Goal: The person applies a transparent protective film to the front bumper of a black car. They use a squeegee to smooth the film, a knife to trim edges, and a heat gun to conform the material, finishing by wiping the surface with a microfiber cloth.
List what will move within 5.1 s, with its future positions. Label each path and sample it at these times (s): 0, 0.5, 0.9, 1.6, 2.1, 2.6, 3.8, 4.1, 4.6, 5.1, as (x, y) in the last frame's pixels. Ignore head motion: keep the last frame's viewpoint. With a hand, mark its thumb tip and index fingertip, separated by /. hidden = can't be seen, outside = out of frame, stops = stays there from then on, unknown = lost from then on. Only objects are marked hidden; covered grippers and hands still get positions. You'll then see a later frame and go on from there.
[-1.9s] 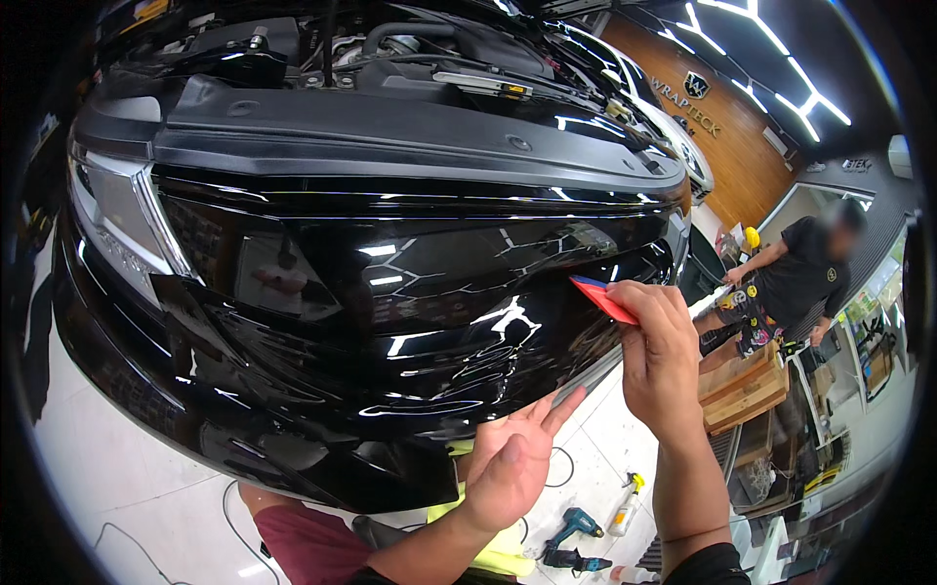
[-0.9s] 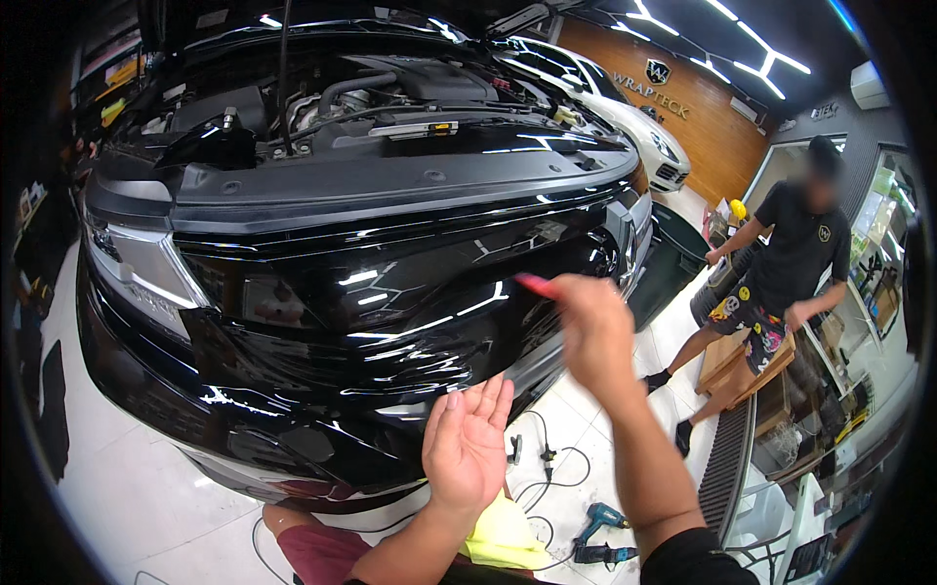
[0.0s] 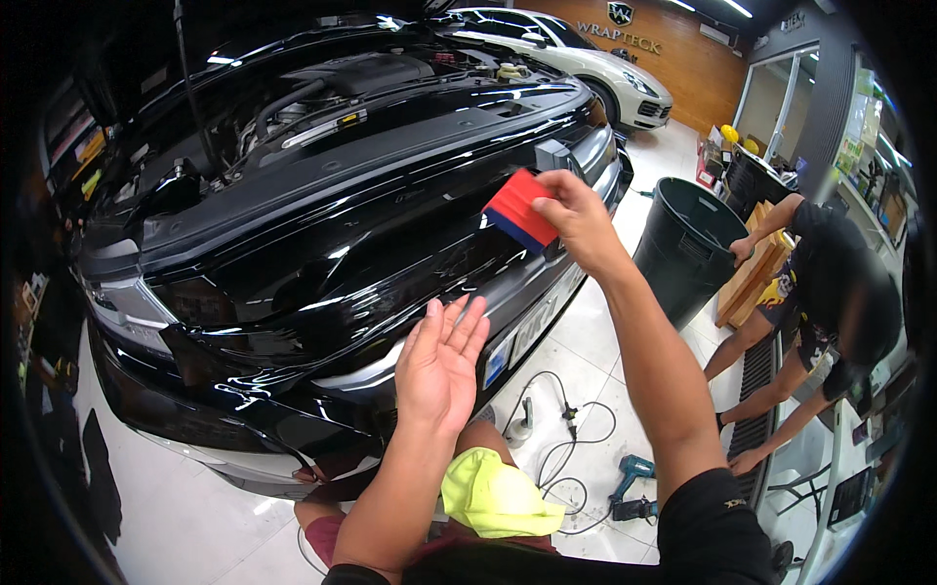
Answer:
red squeegee with blue felt edge: (524, 211) (532, 193) (455, 225) (419, 243) (396, 255) (373, 271) (351, 273) (362, 272) (362, 276) (405, 413)
glossy black wrap film: (366, 285) (384, 283) (378, 279) (334, 298) (314, 306) (312, 308) (299, 321) (298, 321) (293, 319) (285, 318)
left hand: (424, 305)/(449, 301) (442, 306)/(450, 311) (443, 307)/(461, 308) (348, 350)/(368, 347) (326, 361)/(353, 353) (332, 356)/(341, 359) (327, 383)/(305, 347) (287, 376)/(274, 355) (268, 400)/(261, 373) (253, 413)/(249, 380)
right hand: (535, 197)/(529, 183) (529, 191)/(538, 169) (474, 237)/(471, 212) (440, 247)/(437, 225) (419, 267)/(416, 244) (395, 283)/(406, 261) (373, 286)/(383, 268) (382, 289)/(392, 269) (379, 293)/(390, 272) (388, 373)/(359, 374)

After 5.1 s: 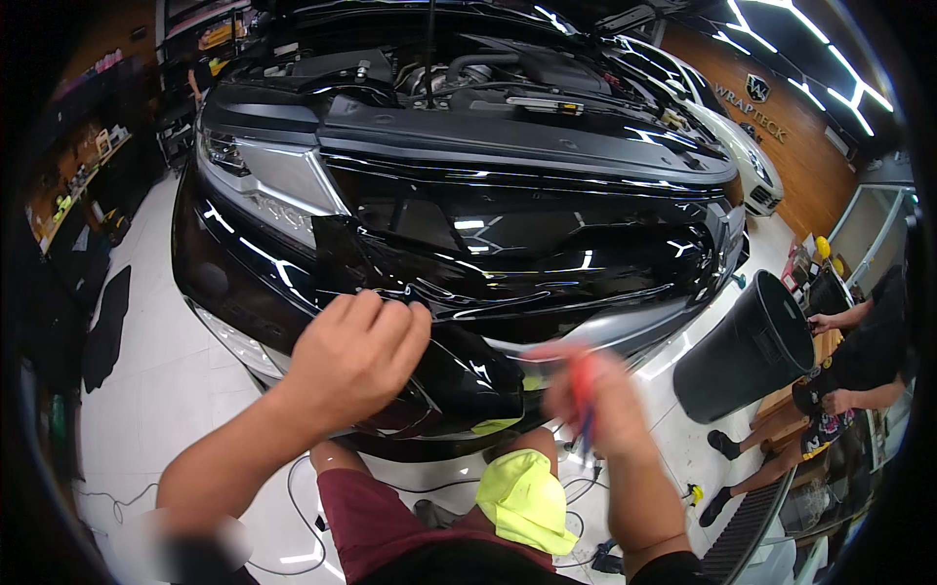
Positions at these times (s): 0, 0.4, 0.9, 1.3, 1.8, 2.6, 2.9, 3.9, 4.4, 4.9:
red squeegee with blue felt edge: (583, 395) (502, 349) (519, 360) (513, 356) (540, 352) (653, 270) (615, 240) (577, 247) (611, 243) (603, 246)
glossy black wrap film: (486, 263) (488, 259) (487, 265) (482, 255) (485, 260) (489, 256) (489, 259) (468, 271) (483, 250) (475, 250)
left hand: (396, 345)/(412, 310) (407, 337)/(422, 302) (389, 323)/(404, 284) (402, 327)/(431, 289) (423, 322)/(450, 297) (492, 331)/(506, 298) (490, 322)/(514, 303) (497, 323)/(527, 311) (542, 322)/(556, 294) (534, 317)/(555, 306)
right hand: (595, 353)/(539, 345) (485, 304)/(453, 347) (473, 308)/(470, 352) (493, 308)/(481, 337) (531, 313)/(514, 314) (643, 296)/(670, 239) (618, 259)/(628, 208) (591, 268)/(588, 207) (620, 261)/(626, 211) (612, 264)/(615, 214)

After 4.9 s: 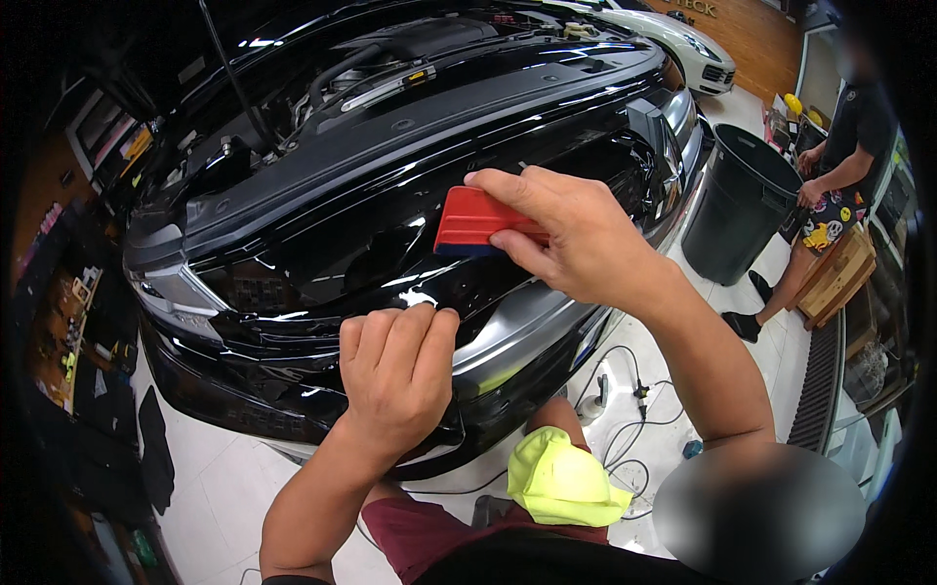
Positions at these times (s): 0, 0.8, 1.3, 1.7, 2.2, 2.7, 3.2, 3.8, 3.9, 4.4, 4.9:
red squeegee with blue felt edge: (480, 222) (394, 278) (325, 292) (255, 353) (611, 191) (666, 227) (676, 332) (681, 290) (670, 311) (684, 335) (616, 306)
yellow microfiber cloth: (562, 478) (562, 478) (562, 478) (562, 478) (562, 478) (564, 476) (460, 240) (308, 127) (360, 35) (534, 58) (517, 87)
glossy black wrap film: (410, 256) (384, 277) (386, 296) (450, 252) (490, 229) (514, 238) (514, 238) (514, 238) (514, 238) (514, 238) (513, 223)
left hand: (436, 331)/(447, 314) (325, 370)/(322, 348) (339, 382)/(333, 353) (344, 391)/(317, 358) (450, 351)/(446, 303) (577, 498)/(578, 472) (491, 300)/(491, 246) (248, 9)/outside outside (544, 43)/(556, 33) (630, 189)/(639, 201)
right hand: (504, 237)/(478, 178) (436, 285)/(371, 247) (351, 323)/(293, 279) (301, 365)/(283, 338) (637, 208)/(632, 186) (671, 230)/(668, 204) (682, 341)/(687, 309) (698, 267)/(697, 256) (692, 281)/(685, 270) (701, 306)/(696, 300) (632, 276)/(628, 276)

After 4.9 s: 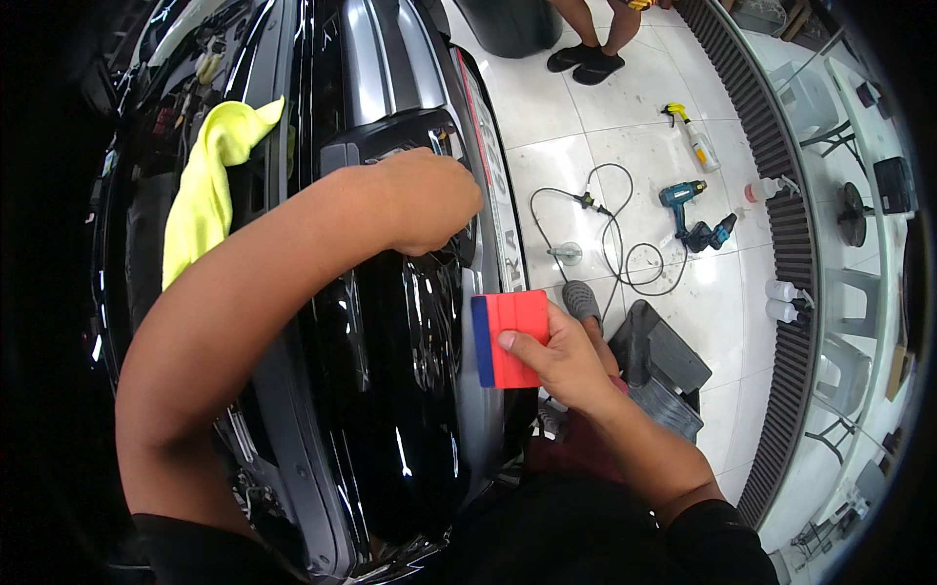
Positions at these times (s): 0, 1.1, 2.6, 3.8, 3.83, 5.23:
red squeegee with blue felt edge: (511, 339) (185, 294) (210, 292) stops
glossy black wrap film: (392, 383) (410, 357) (401, 397) (412, 364) (412, 365) (404, 364)
left hand: (417, 227)/(435, 217) (161, 275)/(167, 259) (438, 325)/(433, 329) (412, 342)/(415, 344) (413, 341)/(414, 343) (422, 332)/(422, 335)
right hand: (501, 334)/(497, 313) (478, 235)/(484, 207) (485, 331)/(454, 324) (415, 252)/(399, 245) (415, 252)/(399, 245) (459, 233)/(450, 224)

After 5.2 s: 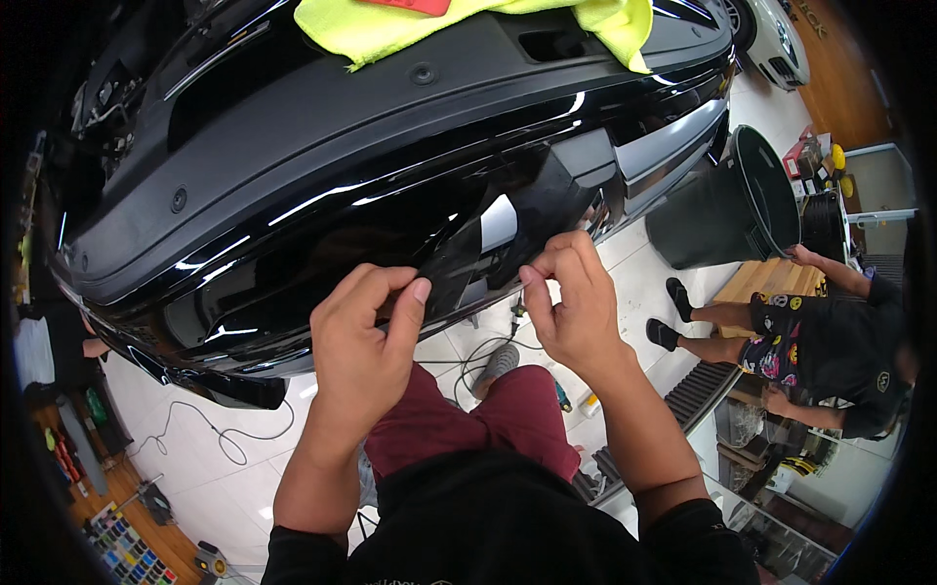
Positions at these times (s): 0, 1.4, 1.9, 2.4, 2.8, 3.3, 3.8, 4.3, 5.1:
red squeegee with blue felt edge: (410, 4) outside (409, 296) (493, 284) (490, 258) (503, 271) (486, 263) (489, 248) (467, 278)
glossy black wrap film: (366, 263) (311, 278) (333, 277) (337, 280) (344, 268) (354, 273) (357, 276) (367, 278) (367, 284)
left hand: (429, 288)/(421, 285) (544, 256)/(555, 250) (509, 244)/(521, 237) (518, 239)/(530, 233) (507, 208)/(524, 204) (506, 180)/(516, 172) (518, 220)/(530, 212) (530, 220)/(546, 219) (515, 201)/(529, 200)
right hand: (527, 277)/(538, 271) outside (395, 338)/(430, 309) (457, 307)/(501, 279) (467, 287)/(499, 266) (476, 293)/(504, 274) (461, 300)/(506, 264) (470, 282)/(496, 272) (494, 286)/(471, 288)

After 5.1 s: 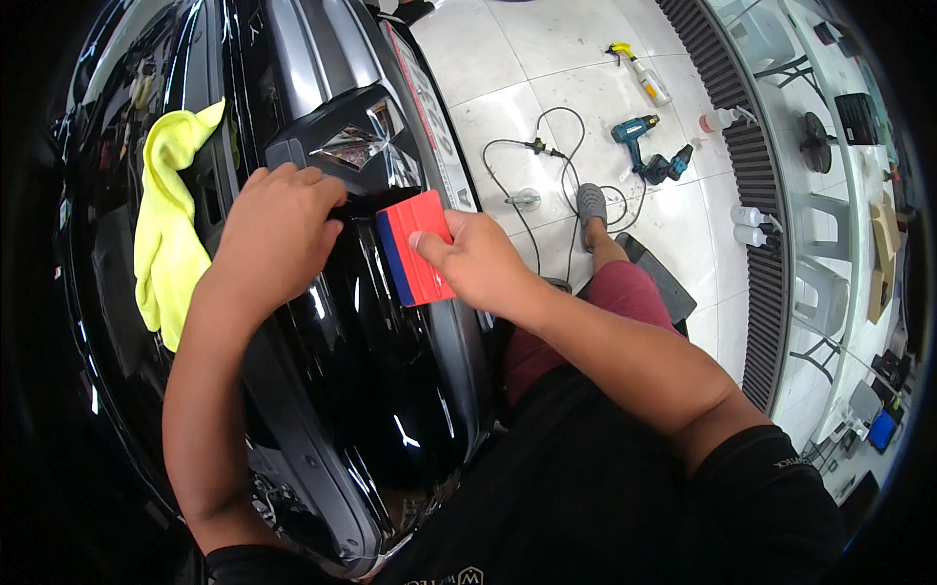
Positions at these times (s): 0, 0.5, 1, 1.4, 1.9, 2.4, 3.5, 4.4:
red squeegee with blue felt edge: (416, 249) (394, 281) (380, 283) (384, 284) (353, 246) (624, 168) (633, 106) (611, 128)
yellow microfiber cloth: (171, 222) (171, 222) (171, 222) (171, 222) (171, 222) (182, 224) (423, 281) (432, 336)
glossy black wrap film: (381, 351) (383, 363) (377, 385) stops
left hand: (329, 223)/(328, 211) (339, 228)/(329, 221) (257, 277)/(250, 259) (268, 404)/(255, 378) (253, 460)/(235, 445) (184, 220)/(136, 221) (402, 236)/(366, 243) (427, 284)/(398, 276)
right hand: (415, 235)/(423, 249) (415, 309)/(382, 273) (403, 302)/(369, 269) (402, 294)/(367, 271) (391, 254)/(372, 233) (619, 164)/(623, 163) (628, 107)/(631, 105) (609, 130)/(610, 129)

